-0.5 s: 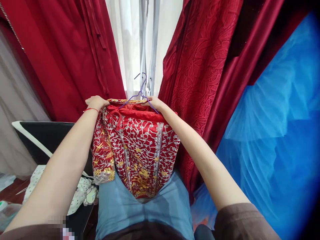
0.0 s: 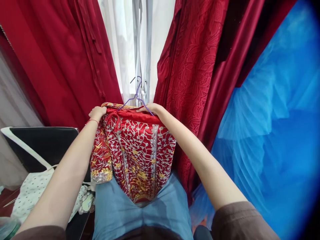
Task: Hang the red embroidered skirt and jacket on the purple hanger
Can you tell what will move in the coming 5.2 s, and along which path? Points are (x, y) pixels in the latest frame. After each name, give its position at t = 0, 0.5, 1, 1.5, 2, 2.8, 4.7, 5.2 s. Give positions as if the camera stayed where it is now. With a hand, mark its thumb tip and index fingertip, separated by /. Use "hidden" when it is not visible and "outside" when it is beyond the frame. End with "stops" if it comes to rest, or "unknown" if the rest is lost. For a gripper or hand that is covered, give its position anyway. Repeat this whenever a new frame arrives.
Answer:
red and gold embroidered jacket: (102, 147) (100, 123) (95, 139) (96, 141) (114, 136) (150, 127) (140, 139) (138, 139)
left hand: (110, 106)/(103, 109) (95, 101)/(98, 97) (95, 107)/(91, 108) (102, 108)/(105, 105) (128, 128)/(128, 127) (151, 113)/(148, 104) (150, 98)/(145, 100) (147, 99)/(144, 102)
right hand: (134, 112)/(140, 113) (138, 111)/(144, 111) (152, 115)/(149, 115) (174, 110)/(174, 109) (170, 112)/(173, 109) (174, 97)/(181, 111) (144, 147)/(146, 150) (141, 149)/(142, 148)

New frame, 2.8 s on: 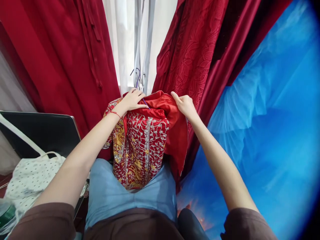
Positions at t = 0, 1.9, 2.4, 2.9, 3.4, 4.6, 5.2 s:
red and gold embroidered jacket: (145, 120) (135, 131) (133, 131) stops
left hand: (147, 107)/(144, 98) (147, 92)/(142, 94) (144, 93)/(141, 95) (124, 110)/(127, 106) (125, 92)/(124, 89) (125, 99)/(117, 106) (121, 116)/(118, 113)
right hand: (170, 92)/(175, 106) (139, 139)/(141, 142) (136, 141)/(137, 140) (139, 134)/(144, 130) (141, 111)/(140, 113) (134, 121)/(134, 122) (140, 153)/(136, 156)

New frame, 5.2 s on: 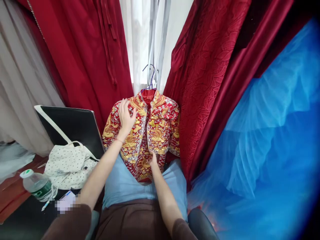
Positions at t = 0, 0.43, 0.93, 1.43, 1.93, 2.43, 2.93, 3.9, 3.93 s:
left hand: (134, 111)/(132, 108) (136, 156)/(135, 155) (144, 159)/(142, 159) (145, 162)/(143, 160) (145, 160)/(142, 162) (145, 160)/(144, 161) stops
right hand: (152, 149)/(147, 151) (150, 154)/(148, 154) (147, 158)/(147, 158) stops

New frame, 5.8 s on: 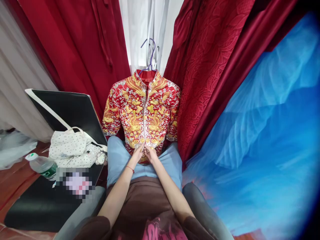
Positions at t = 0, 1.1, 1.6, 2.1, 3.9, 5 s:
right hand: (144, 145)/(145, 147) (146, 145)/(147, 149) (146, 145)/(147, 148) (145, 146)/(146, 150) (145, 88)/(143, 94) (152, 87)/(151, 82)

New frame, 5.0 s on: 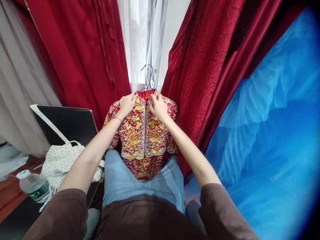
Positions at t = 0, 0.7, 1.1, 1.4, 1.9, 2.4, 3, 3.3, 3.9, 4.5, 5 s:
left hand: (137, 94)/(135, 99) (130, 103)/(125, 97) (127, 103)/(121, 102) (125, 100)/(117, 102) (134, 99)/(129, 99) (141, 102)/(133, 101) (149, 102)/(137, 95) (149, 102)/(137, 96) (150, 103)/(137, 95) (150, 102)/(137, 95) (142, 97)/(137, 96)
right hand: (150, 103)/(150, 99) (164, 111)/(168, 103) (165, 109)/(171, 105) (167, 105)/(173, 108) (161, 104)/(165, 102) (158, 106)/(164, 102) (148, 106)/(162, 97) (148, 109)/(153, 106) (147, 107)/(147, 111) (147, 109)/(147, 114) (147, 110)/(148, 113)

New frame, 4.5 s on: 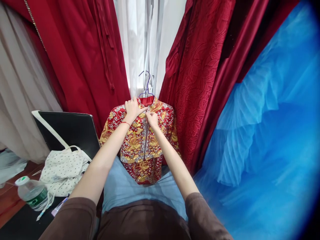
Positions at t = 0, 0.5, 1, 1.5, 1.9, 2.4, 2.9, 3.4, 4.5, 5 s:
left hand: (148, 107)/(136, 99) (140, 102)/(136, 100) (145, 104)/(144, 100) (150, 110)/(144, 112) (150, 109)/(147, 112) (151, 109)/(146, 113) (150, 109)/(145, 113) (148, 112)/(146, 107) (139, 116)/(138, 120) (143, 132)/(139, 135)
right hand: (146, 113)/(146, 118) (146, 114)/(146, 117) (145, 112)/(147, 117) (144, 113)/(146, 118) (144, 114)/(146, 118) (145, 117)/(144, 119) (145, 117)/(144, 119) (145, 119)/(145, 121) (143, 135)/(142, 137) (143, 146)/(142, 147)

